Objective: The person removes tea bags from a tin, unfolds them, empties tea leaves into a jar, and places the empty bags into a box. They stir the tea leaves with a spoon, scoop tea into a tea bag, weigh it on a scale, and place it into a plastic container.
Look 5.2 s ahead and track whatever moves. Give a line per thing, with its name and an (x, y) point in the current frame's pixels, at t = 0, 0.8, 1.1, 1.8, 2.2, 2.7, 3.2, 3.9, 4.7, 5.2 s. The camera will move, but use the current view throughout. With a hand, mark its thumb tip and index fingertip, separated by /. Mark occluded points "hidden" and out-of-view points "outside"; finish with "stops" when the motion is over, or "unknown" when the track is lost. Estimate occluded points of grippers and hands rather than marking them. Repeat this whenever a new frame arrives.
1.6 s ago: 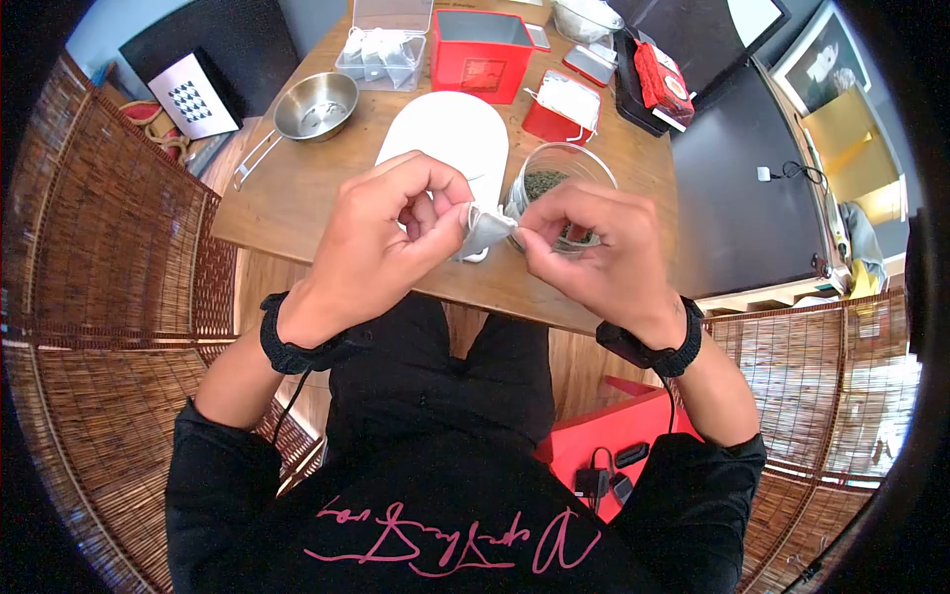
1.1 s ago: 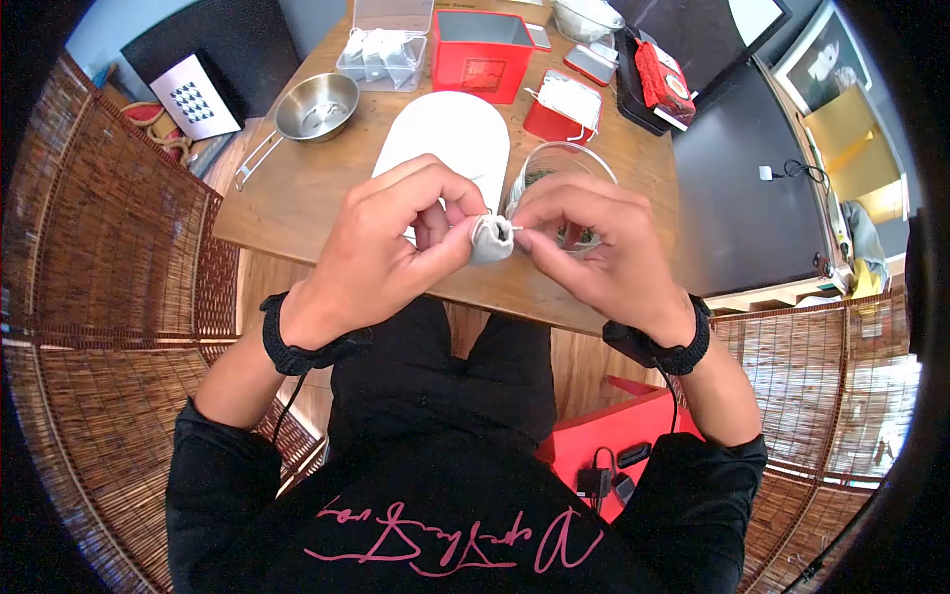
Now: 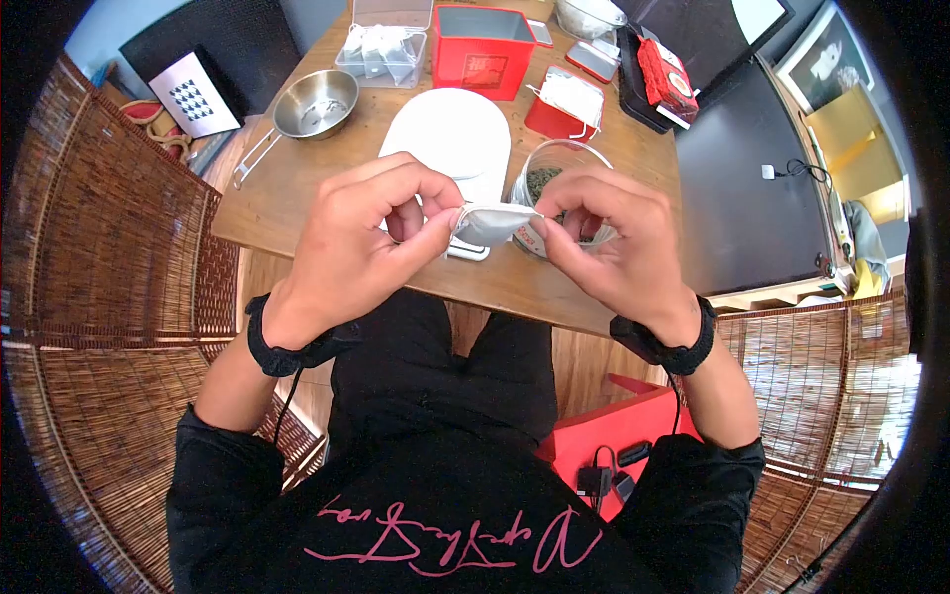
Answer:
white drawstring tea bag: (493, 224) (489, 232) (491, 233) (485, 273) (479, 276) (471, 297) (471, 286) (474, 296) (478, 296) (503, 283)
left hand: (448, 216)/(446, 205) (473, 250)/(444, 254) (472, 261)/(435, 280) (449, 266)/(420, 276) (448, 286)/(420, 289) (453, 293)/(425, 294) (449, 296)/(435, 288) (434, 291)/(444, 280) (442, 291)/(462, 280) (474, 275)/(482, 255)
right hand: (546, 224)/(550, 211) (518, 237)/(531, 241) (513, 253)/(523, 254) (499, 276)/(519, 280) (497, 296)/(512, 296) (493, 299)/(503, 297) (485, 307)/(489, 299) (505, 296)/(486, 271) (499, 300)/(477, 287) (520, 288)/(493, 277)

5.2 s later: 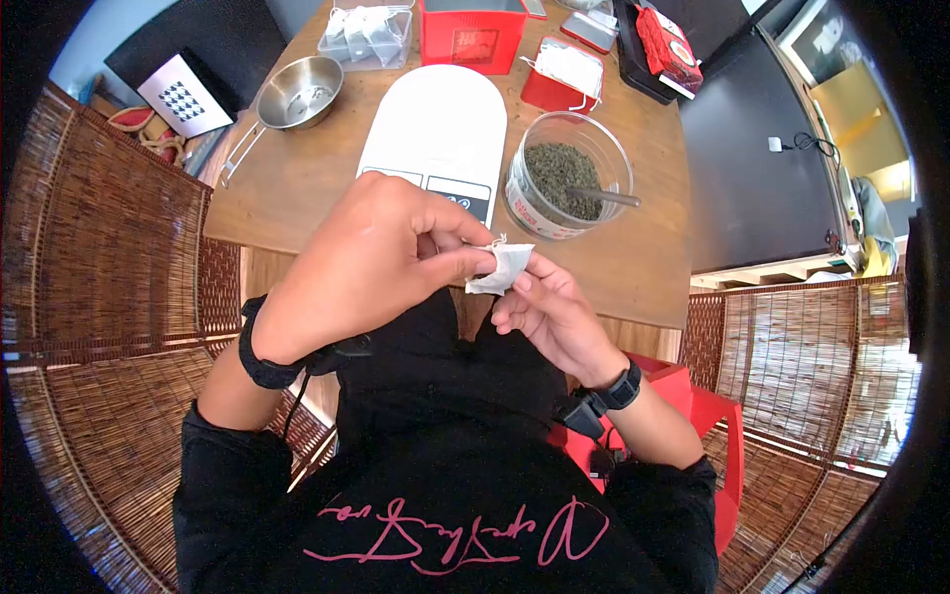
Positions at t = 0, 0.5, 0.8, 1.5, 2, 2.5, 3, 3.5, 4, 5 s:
white drawstring tea bag: (503, 269) (538, 250) (698, 183) (682, 153) (633, 137) (623, 129) (621, 137) (613, 138) (613, 139) (613, 149)
left hand: (471, 262)/(478, 241) (459, 203)/(456, 208) (411, 176)/(409, 180) (341, 168)/(343, 172) stops
right hand: (522, 273)/(494, 262) (560, 263)/(527, 239) (695, 208)/(671, 176) (696, 169)/(685, 149) (660, 141)/(660, 124) (653, 132)/(652, 107) (648, 135)/(641, 107) (636, 143)/(640, 127) (638, 138)/(640, 124) (637, 145)/(631, 121)

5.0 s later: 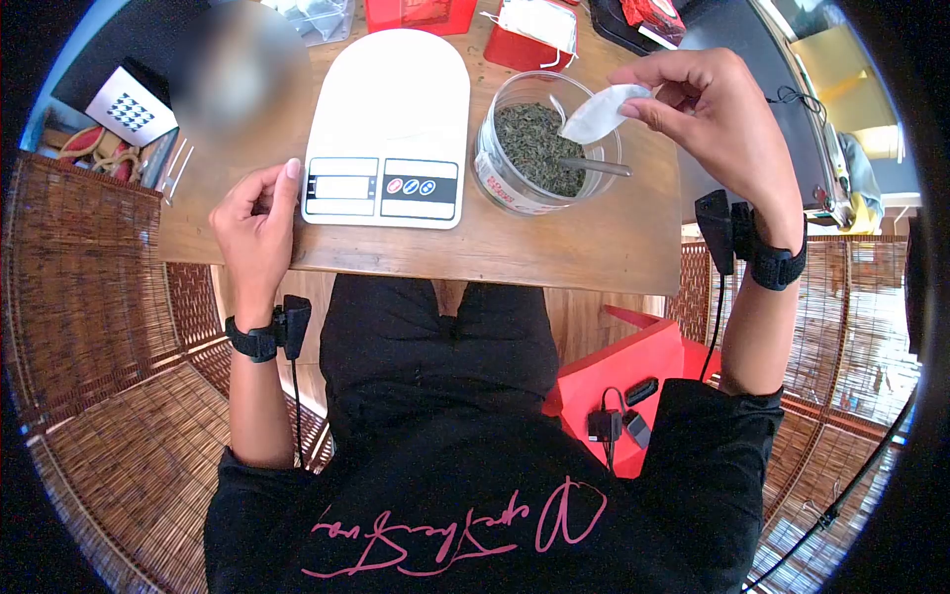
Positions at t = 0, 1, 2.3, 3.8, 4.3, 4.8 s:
white drawstring tea bag: (600, 113) (601, 114) (613, 107) (516, 19) hidden hidden
right hand: (629, 108)/(620, 80) (640, 97)/(630, 74) (649, 100)/(645, 95) (545, 38)/(536, 19) outside outside

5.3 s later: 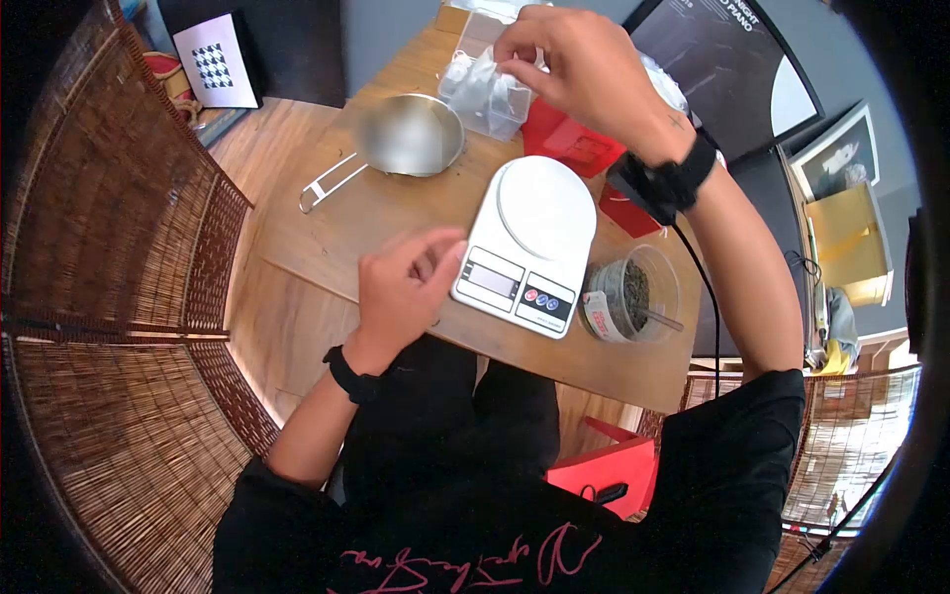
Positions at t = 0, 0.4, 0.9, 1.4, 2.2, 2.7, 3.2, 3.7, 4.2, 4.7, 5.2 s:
white drawstring tea bag: (503, 101) (547, 280) (611, 331) (651, 340) (621, 356) (609, 358) (601, 363) (595, 381) (588, 394) (586, 397) (575, 399)
left hand: (458, 254)/(452, 233) (551, 298)/(544, 251) (578, 332)/(609, 298) (613, 341)/(609, 336) (604, 363)/(582, 376) (583, 366)/(569, 377) (576, 372)/(565, 382) (566, 381)/(552, 385) (562, 398)/(554, 396) (569, 402)/(548, 401) (552, 400)/(536, 401)
right hand: (513, 66)/(514, 59) (613, 280)/(618, 272) (669, 345)/(679, 332) (671, 350)/(672, 349) (643, 374)/(647, 371) (640, 372)/(642, 369) (627, 392)/(633, 382) (621, 400)/(625, 387) (618, 411)/(623, 401) (617, 412)/(617, 405) unknown

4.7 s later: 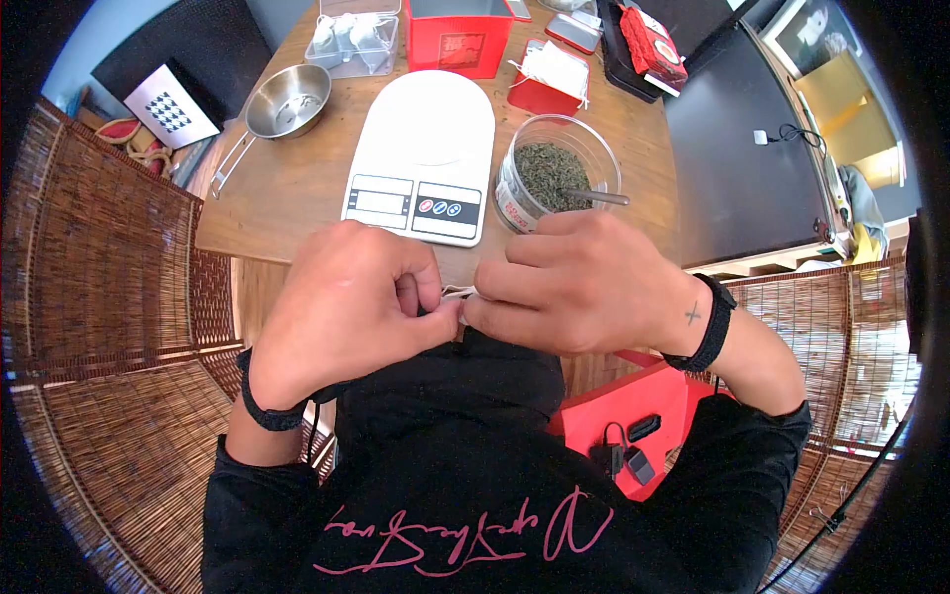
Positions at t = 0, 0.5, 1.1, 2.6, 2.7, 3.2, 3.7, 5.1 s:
white drawstring tea bag: (459, 297) (457, 304) (449, 287) (610, 141) (605, 137) (604, 131) (605, 132) (594, 139)
left hand: (443, 307)/(414, 309) (426, 308)/(401, 310) (420, 294)/(413, 299) (332, 183)/(334, 200) (333, 184)/(334, 202) (341, 185)/(337, 203) stops

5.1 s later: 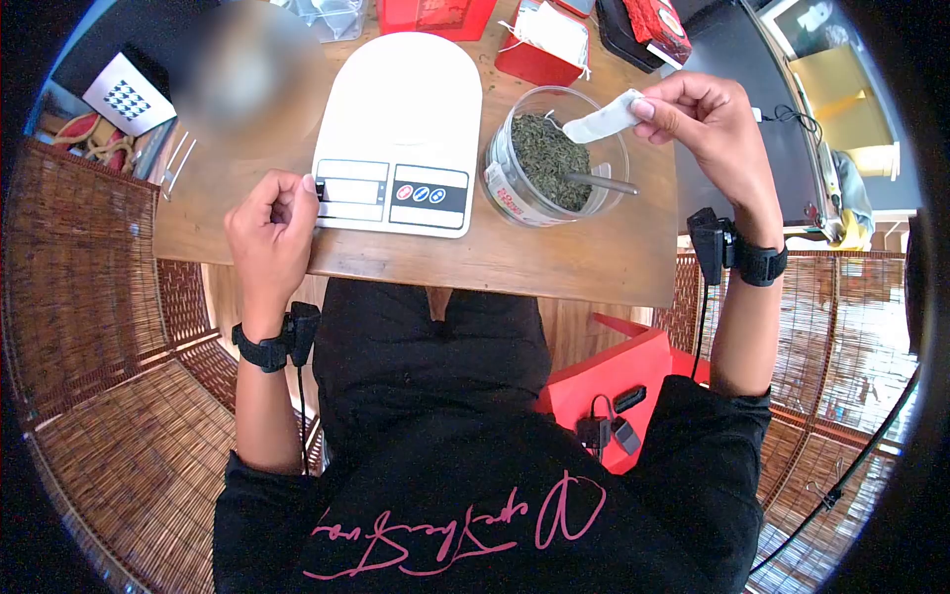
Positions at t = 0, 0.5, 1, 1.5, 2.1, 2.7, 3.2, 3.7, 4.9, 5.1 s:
white drawstring tea bag: (604, 119) (598, 134) (606, 135) (593, 119) (579, 133) (636, 142) (625, 50) (545, 29) (518, 38) (519, 38)
left hand: (305, 177)/(302, 195) (306, 177)/(303, 195) (306, 177)/(304, 195) (307, 179)/(302, 195) (308, 180)/(302, 196) (308, 181)/(303, 196) (307, 181)/(302, 196) (308, 182)/(302, 196) (331, 145)/(313, 129) (340, 60)/(311, 30)
right hand: (637, 103)/(633, 105) (628, 100)/(621, 99) (626, 105)/(625, 110) (634, 111)/(627, 99) (615, 156)/(617, 133) (669, 149)/(657, 119) (645, 34)/(628, 26) (567, 39)/(573, 23) (557, 53)/(541, 30) (556, 51)/(536, 27)

